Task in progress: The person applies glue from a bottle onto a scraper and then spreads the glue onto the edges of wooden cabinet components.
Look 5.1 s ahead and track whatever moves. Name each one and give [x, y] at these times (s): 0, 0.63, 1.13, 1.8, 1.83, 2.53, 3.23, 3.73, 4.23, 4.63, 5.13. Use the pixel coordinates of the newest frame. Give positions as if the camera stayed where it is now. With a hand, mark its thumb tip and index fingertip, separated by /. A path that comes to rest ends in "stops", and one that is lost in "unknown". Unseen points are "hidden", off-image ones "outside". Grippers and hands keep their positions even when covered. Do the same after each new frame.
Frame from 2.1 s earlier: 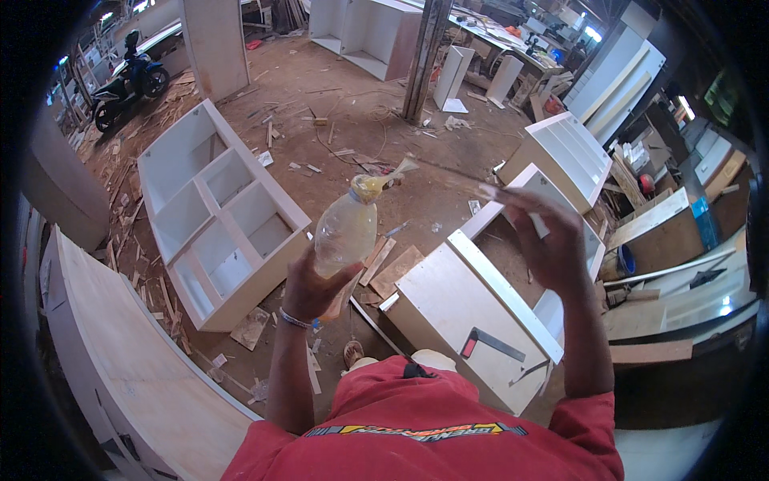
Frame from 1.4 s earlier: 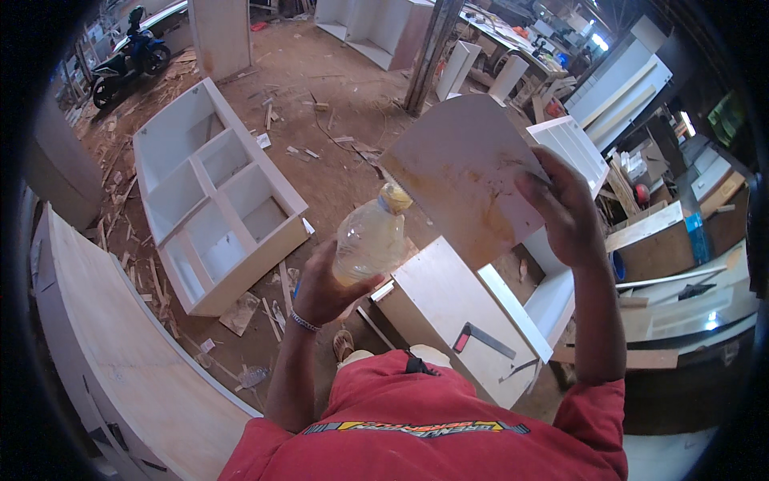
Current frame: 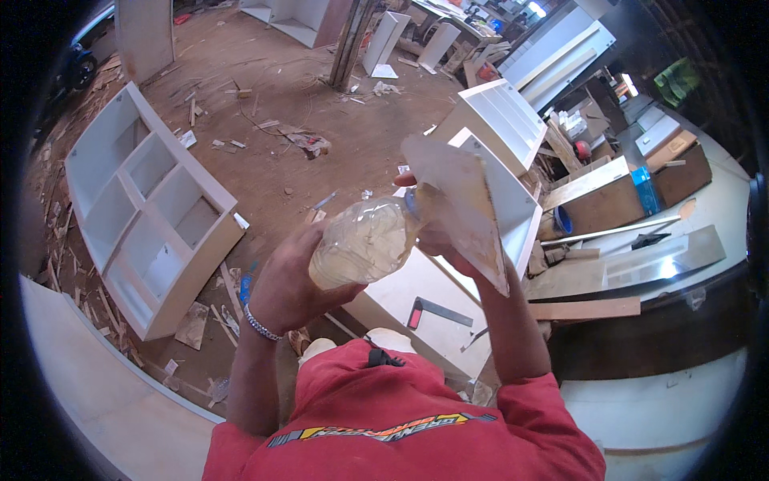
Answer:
plastic glue bottle: [358, 244] [343, 234] [261, 220] [219, 171] [227, 162] [312, 57] [358, 38] [386, 38] [323, 68] [264, 128] [201, 81]
flat white scraper sheet: [459, 207] [435, 191] [391, 226] [403, 203] [401, 190] [390, 48] [393, 30] [438, 55] [363, 17] [268, 66] [213, 89]
left hand: [359, 287]/[336, 229] [344, 273]/[320, 219] [287, 257]/[260, 220] [237, 182]/[217, 160] [242, 175]/[224, 153] [318, 63]/[315, 53] [362, 45]/[363, 42] [390, 42]/[385, 36] [339, 66]/[315, 67] [274, 120]/[246, 125] [209, 85]/[181, 82]
right hand: [439, 189]/[406, 172] [449, 165]/[439, 160] [422, 198]/[421, 189] [409, 221]/[414, 215] [407, 207]/[411, 198] [388, 57]/[393, 52] [394, 41]/[399, 34] [439, 54]/[440, 59] [373, 20]/[370, 20] [279, 61]/[274, 69] [223, 82]/[215, 93]

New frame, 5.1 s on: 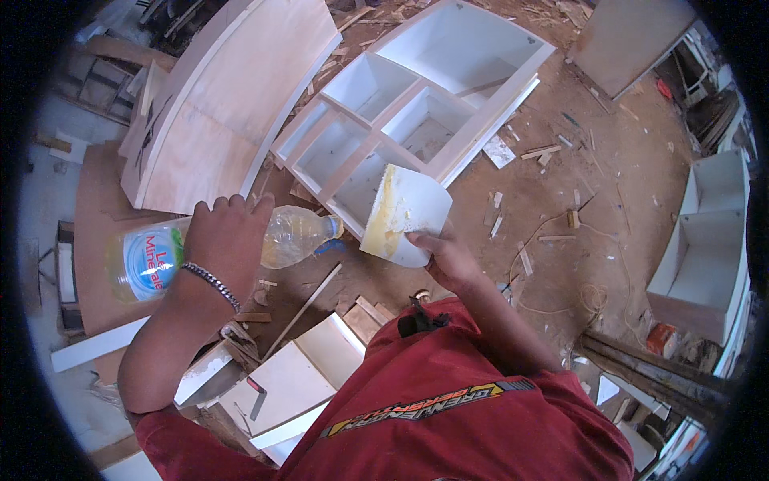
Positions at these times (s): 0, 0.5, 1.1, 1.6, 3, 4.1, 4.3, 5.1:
plastic glue bottle: [228, 247] [235, 91] [186, 89] [155, 112] [334, 154] [336, 156] stops
flat white scraper sheet: [405, 215] [391, 64] [330, 27] [241, 80] [382, 120] [378, 124] [378, 126] [391, 115]
left hand: [245, 256]/[261, 196] [229, 118]/[264, 50] [172, 121]/[198, 48] [149, 146]/[144, 88] [346, 149]/[330, 154] [347, 154]/[332, 163] stops
right hand: [413, 232]/[407, 220] [400, 85]/[385, 81] [335, 47]/[327, 50] [259, 100]/[247, 80] [399, 115]/[382, 112] [389, 125]/[376, 119] [389, 127]/[377, 122] [404, 114]/[390, 110]

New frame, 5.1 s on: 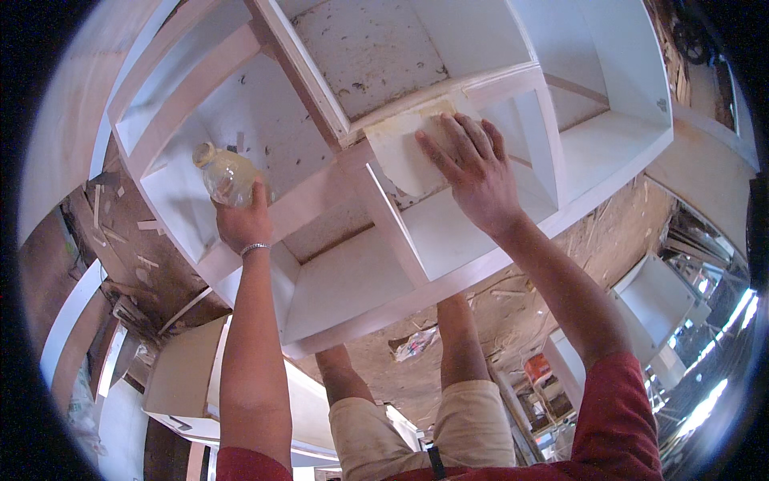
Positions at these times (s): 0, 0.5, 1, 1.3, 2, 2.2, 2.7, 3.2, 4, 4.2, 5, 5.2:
plastic glue bottle: [233, 178] [231, 179] [229, 180] [232, 183] [228, 186] [226, 186] [225, 190] [220, 193] [211, 199] [221, 194] [218, 177] [226, 166]
flat white scraper sheet: [417, 147] [414, 153] [408, 151] [412, 154] [466, 126] [462, 123] [500, 124] [516, 100] [550, 108] [585, 79] [671, 62] [596, 33]
left hand: [256, 178]/[220, 185] [258, 181]/[222, 187] [258, 179]/[220, 188] [259, 180]/[220, 191] [253, 182]/[217, 190] [251, 183]/[215, 192] [248, 186]/[215, 195] [243, 187]/[211, 196] [236, 195]/[207, 201] [241, 191]/[212, 198] [244, 177]/[208, 188] [245, 161]/[212, 186]
right hand: [452, 165]/[422, 132] [450, 169]/[418, 136] [441, 171]/[413, 138] [445, 177]/[418, 143] [499, 145]/[474, 114] [495, 142]/[471, 110] [541, 140]/[509, 108] [534, 133]/[522, 89] [576, 122]/[554, 98] [585, 109]/[579, 87] [687, 107]/[680, 97] [622, 51]/[615, 46]

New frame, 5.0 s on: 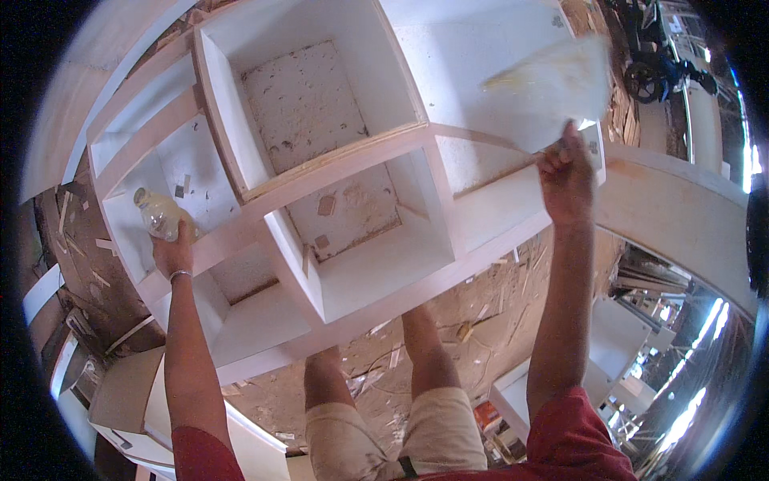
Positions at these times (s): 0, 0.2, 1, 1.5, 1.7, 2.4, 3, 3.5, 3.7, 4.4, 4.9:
flat white scraper sheet: [550, 94] [482, 84] [425, 85] [434, 85] [429, 87] [437, 104] [432, 102] [450, 101] [462, 74] [415, 48] [415, 52]
right hand: [572, 136]/[563, 128] [508, 97]/[503, 93] [418, 80]/[443, 83] [424, 82]/[462, 74] [423, 85]/[459, 77] [428, 103]/[464, 98] [423, 97]/[461, 91] [437, 102]/[477, 97] [450, 76]/[492, 74] [405, 44]/[446, 38] [406, 48]/[447, 41]

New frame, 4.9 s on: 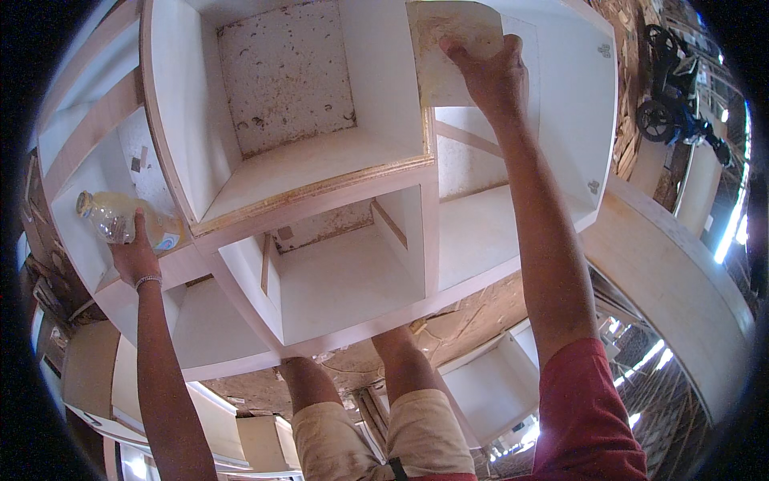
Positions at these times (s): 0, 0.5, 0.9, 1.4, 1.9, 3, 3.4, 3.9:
plastic glue bottle: [125, 221] [131, 220] [131, 221] [133, 222] [135, 223] [135, 221] [136, 218] [134, 199]
flat white scraper sheet: [454, 53] [464, 3] outside outside outside outside [459, 5] [287, 18]
left hand: [144, 211]/[117, 217] [146, 211]/[121, 218] [145, 212]/[120, 223] [146, 212]/[121, 224] [149, 212]/[124, 226] [151, 210]/[124, 226] [155, 213]/[136, 229] [157, 205]/[135, 218]
right hand: [445, 47]/[499, 51] outside/[508, 5] outside outside outside outside outside [364, 59]/[331, 48]

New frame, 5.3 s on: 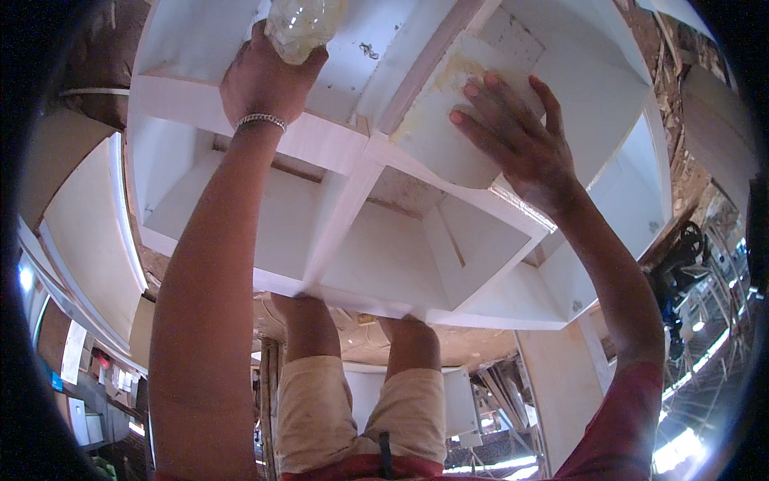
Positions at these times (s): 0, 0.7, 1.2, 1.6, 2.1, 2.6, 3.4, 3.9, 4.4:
plastic glue bottle: [303, 24] [301, 20] [301, 26] [299, 26] [296, 35] [292, 38] stops
flat white scraper sheet: [454, 118] [487, 126] [497, 69] [501, 66] [537, 21] [563, 13] outside outside outside
left hand: [319, 50]/[275, 33] [319, 51]/[274, 35] [319, 57]/[273, 37] [318, 56]/[273, 37] [315, 59]/[269, 45] [306, 62]/[265, 41] stops
right hand: [491, 150]/[458, 114] [516, 164]/[488, 126] [534, 101]/[500, 65] [536, 102]/[502, 67] [561, 54]/[528, 11] [585, 47]/[563, 7] [603, 12]/outside outside [613, 15]/outside

